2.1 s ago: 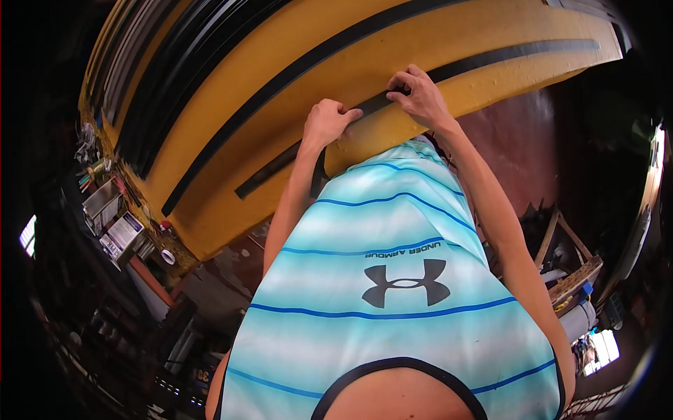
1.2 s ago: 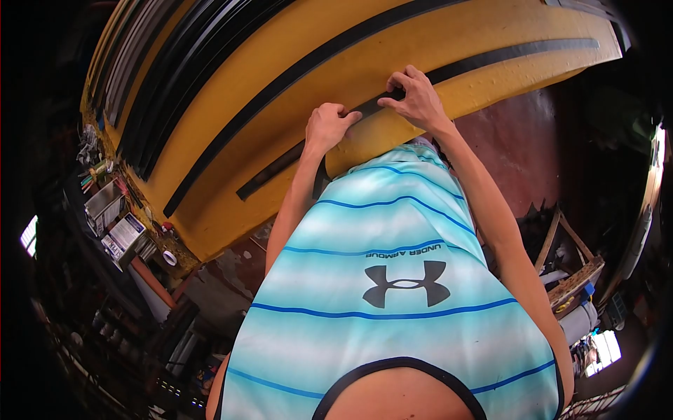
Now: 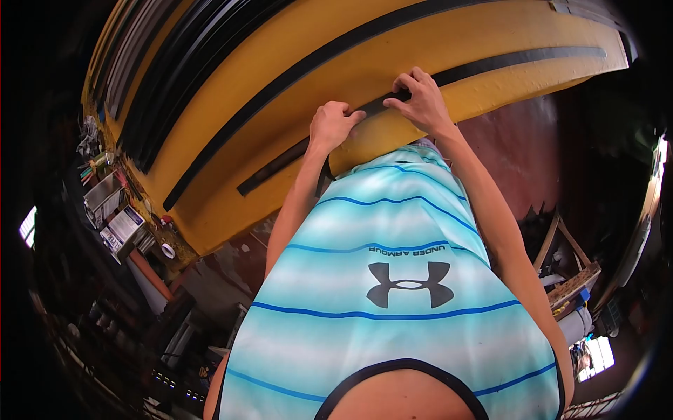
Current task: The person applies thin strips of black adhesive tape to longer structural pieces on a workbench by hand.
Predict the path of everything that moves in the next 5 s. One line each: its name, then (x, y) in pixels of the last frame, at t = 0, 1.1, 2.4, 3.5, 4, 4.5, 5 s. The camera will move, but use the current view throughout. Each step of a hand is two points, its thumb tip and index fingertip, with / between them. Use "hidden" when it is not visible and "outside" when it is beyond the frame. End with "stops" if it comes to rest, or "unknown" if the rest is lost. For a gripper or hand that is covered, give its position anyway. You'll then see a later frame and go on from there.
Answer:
long dark structural strip: (444, 77) (406, 93) (414, 87) stops
thin black adhesive tape strip: (372, 107) (377, 105) (342, 127) stops
left hand: (362, 115)/(352, 124) (363, 114)/(356, 124) (325, 141)/(324, 147) (323, 138)/(317, 149) stops
right hand: (387, 103)/(398, 89) (416, 109)/(409, 84) (372, 120)/(368, 108) (358, 117)/(372, 109) stops

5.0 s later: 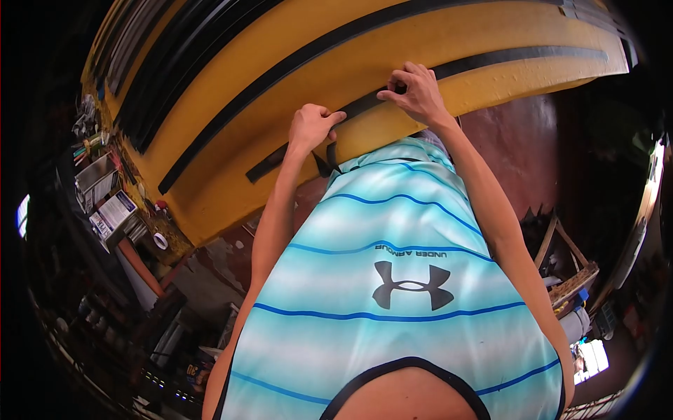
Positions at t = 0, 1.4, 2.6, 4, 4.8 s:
long dark structural strip: (442, 71) (435, 73) (424, 78) (466, 64) (463, 64)
thin black adhesive tape strip: (361, 105) (358, 107) (354, 107) (408, 81) (390, 90)
left hand: (342, 115)/(333, 129) (342, 114)/(335, 126) (345, 114)/(334, 123) (404, 81)/(392, 93) (372, 96)/(368, 109)
right hand: (381, 97)/(395, 90) (380, 99)/(388, 89) (379, 111)/(367, 90) (414, 75)/(419, 70) (415, 75)/(412, 74)

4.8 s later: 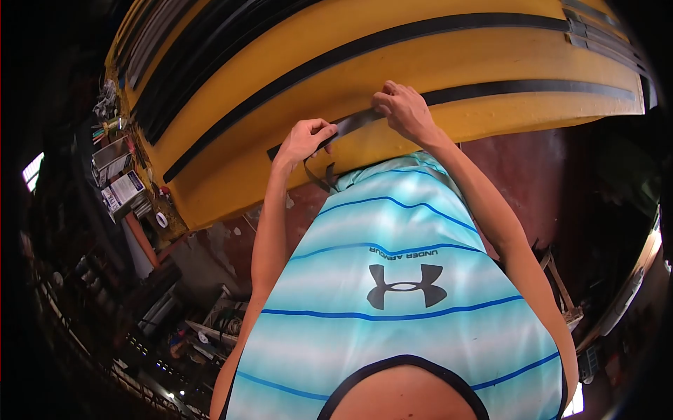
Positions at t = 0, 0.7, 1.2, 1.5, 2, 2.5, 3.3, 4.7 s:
long dark structural strip: (433, 97) (428, 98) (427, 99) (431, 98) (437, 97) (437, 97) (427, 98) (418, 101)
right hand: (381, 107)/(378, 106) (382, 114)/(377, 105) (379, 116)/(378, 107) (373, 113)/(379, 106) (373, 115)/(379, 106) (372, 115)/(380, 107) (371, 115)/(378, 107) (357, 129)/(348, 113)

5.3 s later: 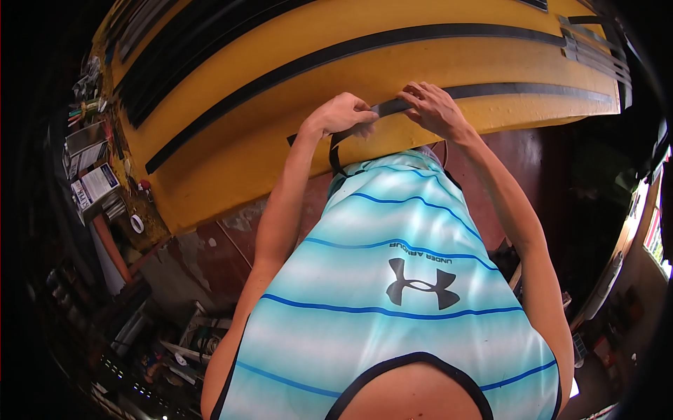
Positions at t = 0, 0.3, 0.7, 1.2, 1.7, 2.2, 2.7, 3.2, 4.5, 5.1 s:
long dark structural strip: (463, 91) (463, 91) (457, 90) (453, 90) stops
thin black adhesive tape strip: (385, 108) (381, 108) (378, 104) (367, 109) stops
left hand: (376, 115)/(371, 121) (374, 120)/(369, 124) (370, 112)/(356, 116) (352, 118)/(345, 129) (354, 113)/(346, 119) (349, 116)/(337, 122) stops
right hand: (408, 112)/(401, 97) (406, 111)/(400, 96) (397, 110)/(390, 95) (400, 110)/(393, 95) (388, 107)/(389, 99) (381, 108)/(387, 100) stops

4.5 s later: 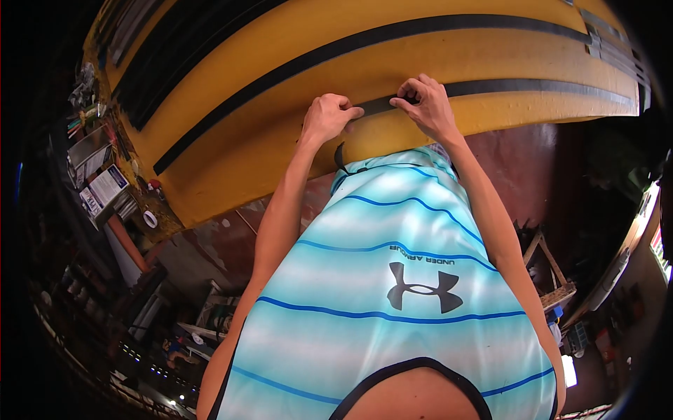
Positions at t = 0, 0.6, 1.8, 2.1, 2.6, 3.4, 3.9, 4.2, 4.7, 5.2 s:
thin black adhesive tape strip: (375, 105) (376, 105) (371, 107) (363, 109) (379, 104) (368, 110) (356, 107) (348, 108) (344, 107) (342, 107)
left hand: (360, 111)/(351, 119) (360, 111)/(351, 118) (360, 110)/(352, 120) (358, 110)/(351, 121) (361, 109)/(349, 117) (349, 124)/(353, 122) (332, 114)/(325, 117) (326, 111)/(322, 108) (325, 109)/(324, 102) (324, 107)/(323, 101)
right hand: (393, 102)/(405, 96) (394, 102)/(406, 97) (389, 112)/(385, 98) (375, 131)/(366, 104) (405, 110)/(399, 91) (394, 112)/(384, 96) (393, 106)/(385, 92) (373, 110)/(369, 97) (364, 105)/(364, 95) (360, 104)/(364, 95)

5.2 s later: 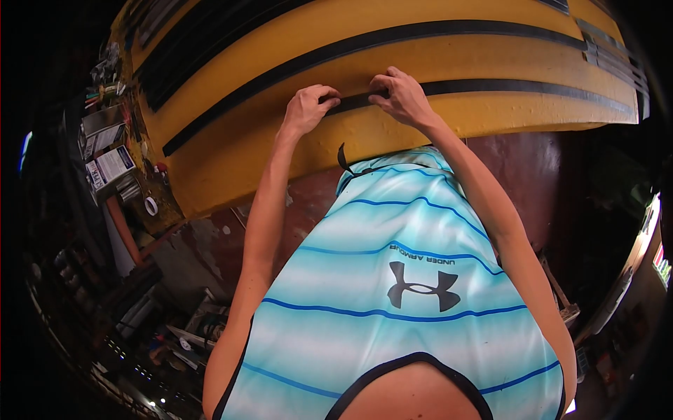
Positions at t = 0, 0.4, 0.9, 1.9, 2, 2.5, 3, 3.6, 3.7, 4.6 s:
thin black adhesive tape strip: (354, 102) (352, 102) (351, 102) (342, 105) (339, 106) (336, 107) (331, 108) (328, 109) (328, 110) (339, 103)
left hand: (337, 101)/(336, 96) (337, 101)/(338, 96) (337, 102)/(338, 96) (329, 107)/(335, 96) (322, 109)/(329, 99) (318, 116)/(325, 103) (320, 119)/(313, 103) (317, 114)/(313, 106) (316, 110)/(312, 104) (329, 103)/(326, 104)
right hand: (372, 99)/(375, 91) (368, 99)/(374, 89) (369, 97)/(366, 91) (358, 102)/(355, 95) (360, 101)/(352, 95) (357, 103)/(345, 95) (351, 108)/(341, 96) (343, 111)/(337, 95) (340, 114)/(337, 98) (339, 104)/(342, 108)

